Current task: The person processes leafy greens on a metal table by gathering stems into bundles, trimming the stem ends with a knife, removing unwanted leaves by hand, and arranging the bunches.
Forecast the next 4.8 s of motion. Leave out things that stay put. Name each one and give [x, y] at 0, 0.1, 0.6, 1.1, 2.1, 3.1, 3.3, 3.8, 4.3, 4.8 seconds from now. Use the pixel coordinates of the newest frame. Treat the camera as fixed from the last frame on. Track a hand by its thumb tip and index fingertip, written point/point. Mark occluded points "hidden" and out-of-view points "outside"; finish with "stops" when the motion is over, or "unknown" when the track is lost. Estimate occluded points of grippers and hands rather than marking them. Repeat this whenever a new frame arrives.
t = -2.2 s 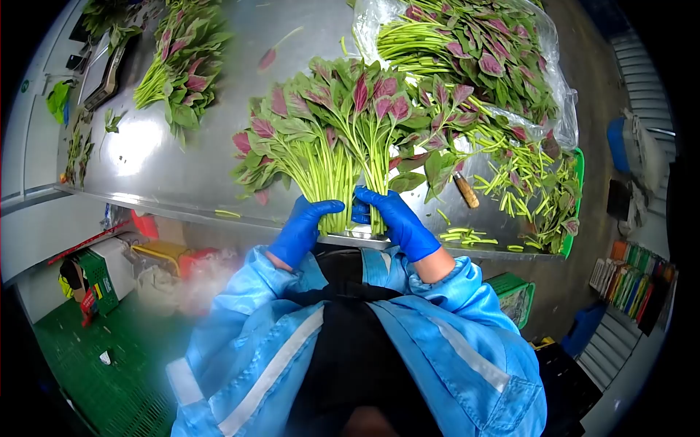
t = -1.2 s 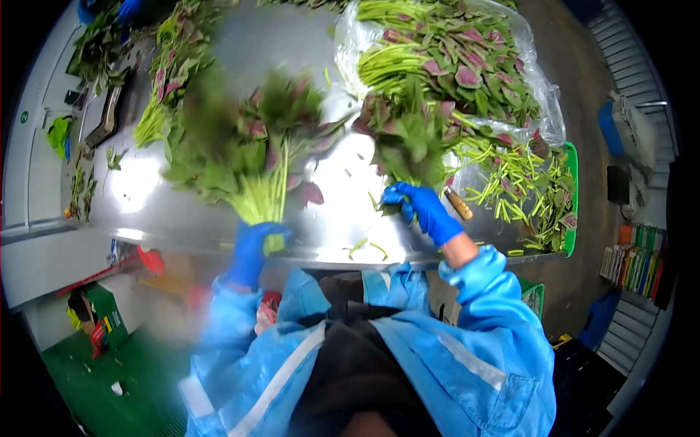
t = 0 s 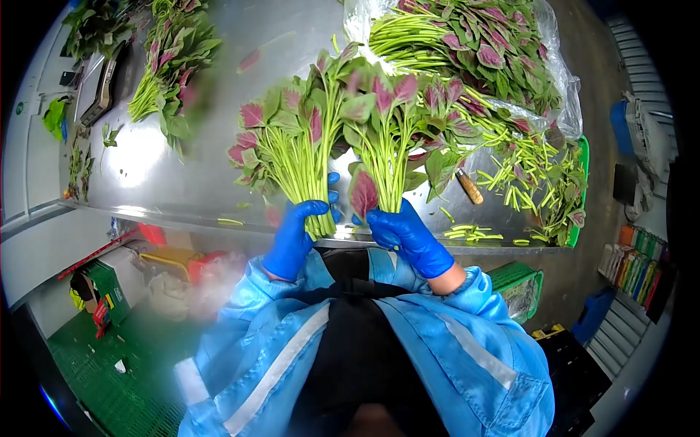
bunch of red-green amaranth: [293, 147] [290, 149] [244, 140] [309, 148] [307, 140] [305, 142] [304, 143] [305, 141] [307, 145] [302, 149]
second bunch of red-green amaranth: [385, 137] [388, 138] [394, 95] hidden hidden hidden hidden hidden hidden hidden
left hand: [321, 208]/[327, 179] [318, 206]/[323, 177] [302, 212]/[302, 183] [328, 218]/[336, 203] [345, 219]/[348, 192] [346, 220]/[346, 194] stops
right hand: [373, 210]/[366, 201] [380, 216]/[373, 206] [365, 185]/[351, 175] [324, 207]/[349, 179] [358, 178]/[358, 167] [331, 150]/[334, 153] [340, 150]/[342, 148] [330, 148]/[341, 151] [388, 88]/[379, 92] [324, 102]/[332, 99]

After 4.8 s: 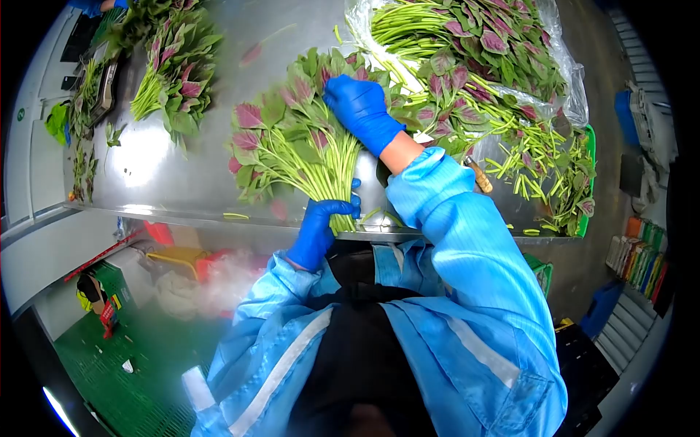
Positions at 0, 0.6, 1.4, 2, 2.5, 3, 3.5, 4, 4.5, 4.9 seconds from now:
bunch of red-green amaranth: [306, 137] [318, 137] [321, 135] [318, 138] [317, 140] [304, 131] [296, 131] [300, 130] [308, 131] [321, 127]
left hand: [349, 212]/[355, 187] [348, 214]/[354, 189] [349, 211]/[354, 189] [356, 211]/[355, 188] [357, 211]/[358, 184] [332, 197]/[338, 172] [335, 198]/[337, 173] [335, 192]/[339, 172] [334, 203]/[340, 180] [332, 190]/[349, 177]
right hand: [328, 90]/[336, 88] [378, 161]/[372, 171] [380, 154]/[388, 162] [335, 177]/[339, 162] [378, 170]/[370, 174] [342, 167]/[351, 165] [314, 152]/[322, 159] [331, 175]/[326, 163] [351, 199]/[342, 189] [383, 161]/[376, 169]

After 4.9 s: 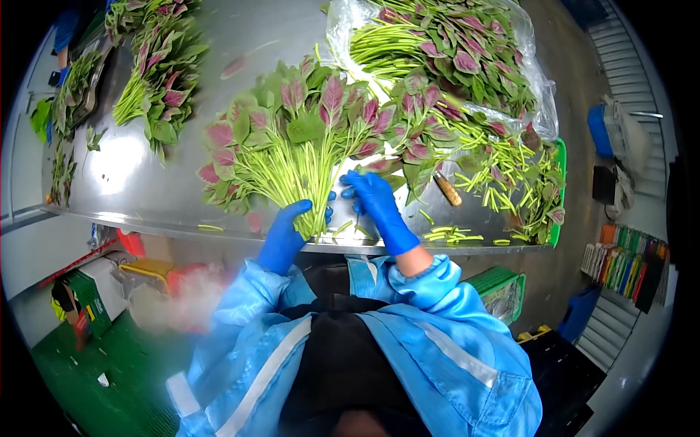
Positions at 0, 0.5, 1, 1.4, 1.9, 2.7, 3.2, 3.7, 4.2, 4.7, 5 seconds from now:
bunch of red-green amaranth: [297, 142] [287, 138] [284, 140] [282, 140] [275, 145] [267, 150] [223, 158] [235, 167] [232, 181] [181, 124] [256, 144]
second bunch of red-green amaranth: hidden hidden hidden hidden hidden hidden [299, 143] [308, 147] [311, 153] [371, 78] [332, 123]
left hand: [307, 203]/[322, 191] [318, 212]/[320, 188] [318, 212]/[319, 188] [317, 210]/[318, 187] [315, 206]/[316, 185] [257, 203]/[268, 196] [250, 202]/[263, 192] [267, 211]/[276, 201] [255, 225]/[266, 221] [216, 185]/[227, 180] [294, 186]/[301, 192]
right hand: [355, 175]/[348, 183] [345, 181]/[353, 187] [343, 152]/[338, 146] [339, 157]/[324, 148] [369, 131]/[374, 122] [274, 205]/[270, 200] [282, 207]/[278, 196] [292, 217]/[291, 199] [306, 219]/[306, 201] [338, 139]/[338, 130] [298, 175]/[301, 169]

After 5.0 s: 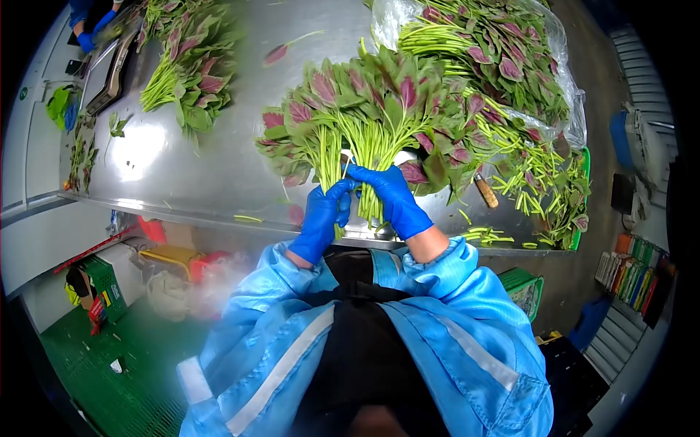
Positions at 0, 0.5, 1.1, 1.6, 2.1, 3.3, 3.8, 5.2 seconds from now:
bunch of red-green amaranth: [308, 137] [305, 143] [164, 129] [266, 128] [323, 131] [193, 94] [275, 164] [285, 157]
second bunch of red-green amaranth: [388, 120] [386, 125] [452, 65] [350, 100] hidden hidden hidden hidden
left hand: [347, 181]/[353, 187] [336, 175]/[343, 175] [232, 159]/[249, 156] [303, 172]/[320, 179] [303, 175]/[332, 166] [248, 163]/[238, 142] [213, 183]/[214, 173] [237, 196]/[236, 170]
right hand: [352, 171]/[353, 165] [360, 171]/[359, 163] [392, 114]/[394, 102] [329, 177]/[326, 170] [328, 202]/[352, 173] [350, 191]/[326, 179] [404, 219]/[393, 200] [274, 214]/[267, 209]

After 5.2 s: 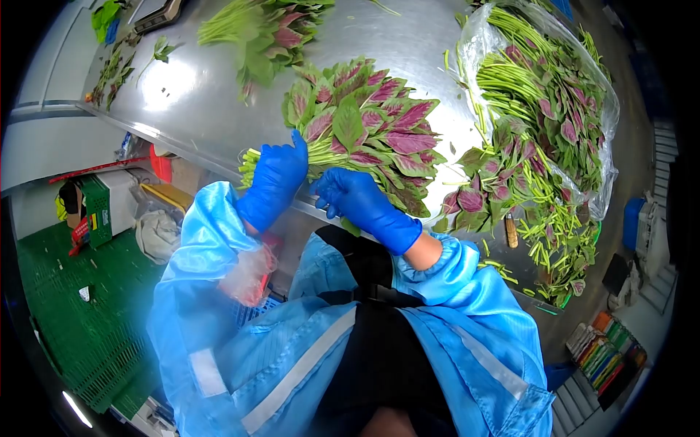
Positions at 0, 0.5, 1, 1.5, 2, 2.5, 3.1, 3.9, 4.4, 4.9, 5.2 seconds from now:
bunch of red-green amaranth: [350, 137] [352, 134] [354, 137] [352, 141] [353, 142] [353, 147] [350, 154] [374, 171] [290, 122] [326, 153] [327, 148]
left hand: [285, 159]/[295, 131] [290, 161]/[298, 128] [290, 169]/[297, 134] [287, 173]/[298, 142] [288, 171]/[300, 140] [290, 177]/[302, 150] [295, 187]/[306, 155] [309, 171]/[305, 151] [336, 206]/[332, 181] [320, 233]/[332, 219] [297, 222]/[312, 210]
right hand: [327, 190]/[321, 182] [319, 178]/[320, 174] [307, 193]/[310, 183] [335, 226]/[332, 227] [330, 207]/[325, 183] [308, 215]/[316, 208] [451, 188]/[438, 197] [494, 187]/[513, 153] [408, 264]/[414, 228] [339, 255]/[311, 240] [297, 204]/[265, 187]

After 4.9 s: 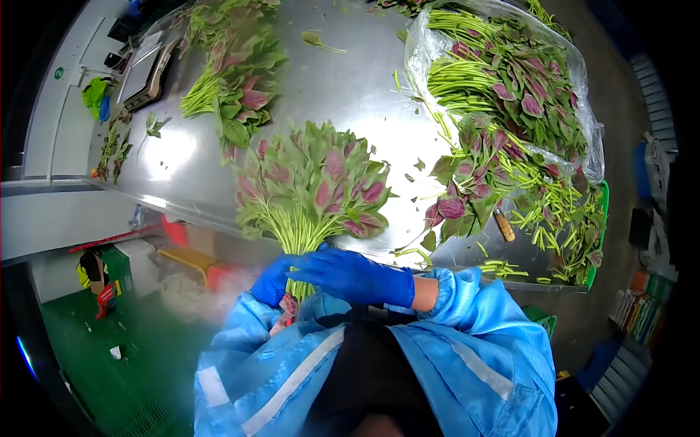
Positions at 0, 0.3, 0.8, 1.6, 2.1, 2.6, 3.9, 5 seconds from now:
bunch of red-green amaranth: [310, 197] [310, 192] [303, 194] [223, 159] [216, 148] [207, 142] stops
left hand: [307, 269]/[317, 255] [286, 263]/[299, 250] [259, 267]/[270, 248] [160, 157]/[160, 147] [173, 125]/[176, 117] [172, 126]/[169, 106] [297, 182]/[294, 170] [165, 133]/[169, 134]
right hand: [322, 284]/[292, 275] [282, 247]/[250, 236] [265, 244]/[226, 233] [178, 163]/[164, 132] [358, 151]/[360, 139] [432, 197]/[433, 189] [312, 187]/[309, 180] [310, 195]/[310, 175]

